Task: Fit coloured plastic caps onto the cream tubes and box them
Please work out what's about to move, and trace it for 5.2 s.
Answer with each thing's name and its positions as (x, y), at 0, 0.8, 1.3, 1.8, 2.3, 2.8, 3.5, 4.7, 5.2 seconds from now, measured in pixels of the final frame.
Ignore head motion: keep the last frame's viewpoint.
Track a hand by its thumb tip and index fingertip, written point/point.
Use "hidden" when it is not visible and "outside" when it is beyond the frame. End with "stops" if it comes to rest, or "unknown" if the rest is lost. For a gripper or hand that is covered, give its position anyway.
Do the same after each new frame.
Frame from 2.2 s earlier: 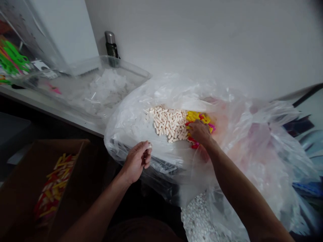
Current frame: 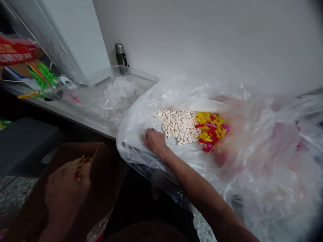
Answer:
yellow plastic cap: hidden hidden hidden (207, 139) (202, 138) (176, 153) (173, 156) hidden hidden
small cream tube: hidden hidden (172, 144) (163, 146) (166, 148) (168, 152) (168, 155) hidden hidden
left hand: (90, 164)/(88, 159) (160, 142)/(162, 147) (167, 145)/(168, 152) (163, 144)/(163, 148) (166, 146)/(165, 152) (168, 148)/(166, 154) (166, 154)/(168, 155) unknown
right hand: (144, 135)/(148, 135) (180, 143)/(180, 145) (177, 142)/(177, 144) (205, 140)/(202, 137) (202, 141)/(200, 138) (180, 158)/(175, 152) (179, 153)/(180, 164) (205, 143)/(201, 143) (208, 135)/(207, 133)

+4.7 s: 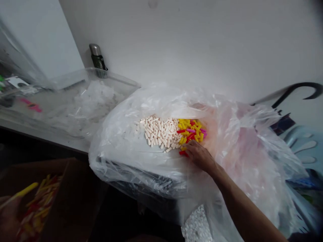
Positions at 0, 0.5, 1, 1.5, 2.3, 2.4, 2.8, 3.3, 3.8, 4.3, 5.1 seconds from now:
yellow plastic cap: hidden hidden (185, 150) (180, 151) (171, 154) (170, 155) (168, 155) (166, 154) (161, 156) (162, 153) (161, 157)
small cream tube: hidden hidden hidden hidden hidden (159, 153) (155, 155) (160, 157) (158, 160) (157, 159) hidden
right hand: (187, 149)/(183, 149) (188, 142)/(187, 140) (183, 142)/(179, 143) (170, 148)/(170, 149) unknown

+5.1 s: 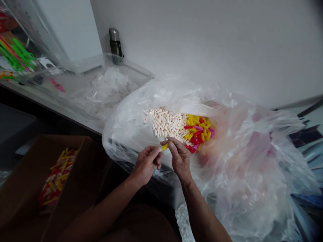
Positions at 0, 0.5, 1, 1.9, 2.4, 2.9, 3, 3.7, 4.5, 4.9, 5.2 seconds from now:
yellow plastic cap: (165, 147) (165, 146) (164, 146) (165, 149) (123, 141) hidden hidden hidden hidden hidden hidden
yellow plastic cap: hidden hidden hidden hidden hidden hidden hidden hidden hidden (176, 146) (168, 150)
small cream tube: hidden hidden hidden hidden hidden hidden hidden hidden (158, 140) (150, 139) (151, 140)
left hand: (161, 148)/(160, 151) (162, 151)/(161, 148) (159, 147)/(164, 153) (165, 155)/(165, 161) (126, 151)/(129, 154) (123, 144)/(122, 140) (141, 139)/(142, 132) (149, 130)/(148, 125) (155, 138)/(153, 141) (151, 136)/(150, 141) (151, 137)/(151, 141)
right hand: (170, 143)/(167, 139) (169, 143)/(168, 141) (169, 143)/(167, 141) (168, 142)/(165, 139) (182, 138)/(178, 134) (188, 137)/(185, 133) (188, 136)/(186, 134) (180, 137)/(181, 137) (163, 141)/(164, 141) (177, 138)/(179, 138) (171, 147)/(173, 140)

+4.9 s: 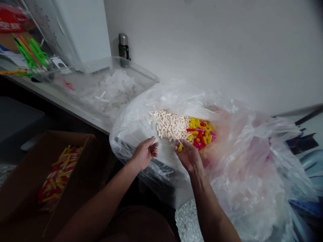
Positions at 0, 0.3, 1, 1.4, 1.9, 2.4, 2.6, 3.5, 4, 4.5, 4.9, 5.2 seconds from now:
yellow plastic cap: (180, 147) (172, 151) (172, 148) (168, 141) (165, 145) (165, 147) (165, 148) (162, 150) (144, 143) hidden hidden hidden
yellow plastic cap: hidden hidden hidden hidden hidden hidden hidden hidden hidden hidden (188, 140) (172, 138)
small cream tube: (155, 139) (156, 140) (158, 140) (160, 141) (159, 145) hidden hidden hidden hidden hidden hidden hidden
left hand: (157, 136)/(155, 140) (157, 137)/(156, 141) (159, 139)/(158, 142) (160, 139)/(159, 143) (161, 140)/(159, 148) (164, 143)/(160, 149) (164, 144)/(160, 149) (161, 145)/(158, 151) (137, 145)/(137, 145) (96, 148)/(93, 141) (156, 131)/(150, 130) (150, 131)/(150, 128)
right hand: (181, 139)/(183, 139) (175, 147)/(177, 141) (174, 142)/(170, 139) (173, 140)/(170, 140) (170, 146)/(167, 143) (169, 146)/(169, 153) (170, 145)/(170, 155) (167, 147)/(167, 157) (184, 141)/(181, 142) (189, 136)/(189, 134) (185, 140)/(185, 137) (170, 138)/(170, 132)

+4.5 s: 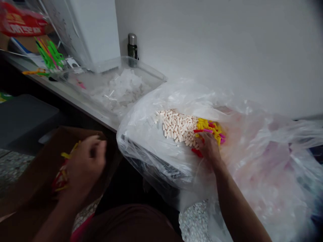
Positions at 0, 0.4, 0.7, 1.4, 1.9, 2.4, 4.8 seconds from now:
yellow plastic cap: hidden (195, 141) (179, 138) (186, 136) (173, 136) (174, 138) hidden
left hand: (104, 145)/(101, 139) (162, 130)/(156, 129) (156, 131)/(156, 128) (164, 134)/(165, 136) (163, 134)/(163, 138) (163, 133)/(161, 137) (115, 145)/(115, 144)
right hand: (196, 137)/(196, 135) (192, 141)/(191, 138) (176, 138)/(176, 133) (181, 135)/(180, 138) (169, 136)/(168, 132) (172, 139)/(171, 137) (187, 143)/(185, 145)

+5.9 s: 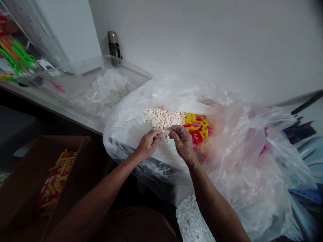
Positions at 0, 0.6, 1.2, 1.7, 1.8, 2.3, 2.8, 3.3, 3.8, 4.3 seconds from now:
red plastic cap: (188, 126) (186, 126) (170, 131) (165, 136) (164, 137) (160, 138) (160, 138) (131, 145) hidden hidden
red plastic cap: hidden hidden hidden hidden hidden hidden hidden hidden (191, 128) (196, 139)
small cream tube: (166, 133) (161, 135) (157, 132) (158, 136) hidden hidden hidden hidden hidden hidden
left hand: (160, 138)/(162, 134) (162, 139)/(161, 137) (156, 132)/(154, 139) (158, 135)/(157, 141) (158, 136)/(158, 141) (159, 136)/(161, 137) (158, 137)/(159, 138) (127, 138)/(126, 145) (109, 148)/(108, 144) (142, 123)/(139, 120)
right hand: (171, 131)/(170, 129) (185, 127)/(182, 124) (169, 132)/(168, 131) (164, 138)/(161, 138) (163, 139)/(162, 139) (162, 137)/(163, 142) (163, 136)/(166, 148) (189, 131)/(189, 132) (189, 129)/(189, 132) (192, 142)/(193, 140)

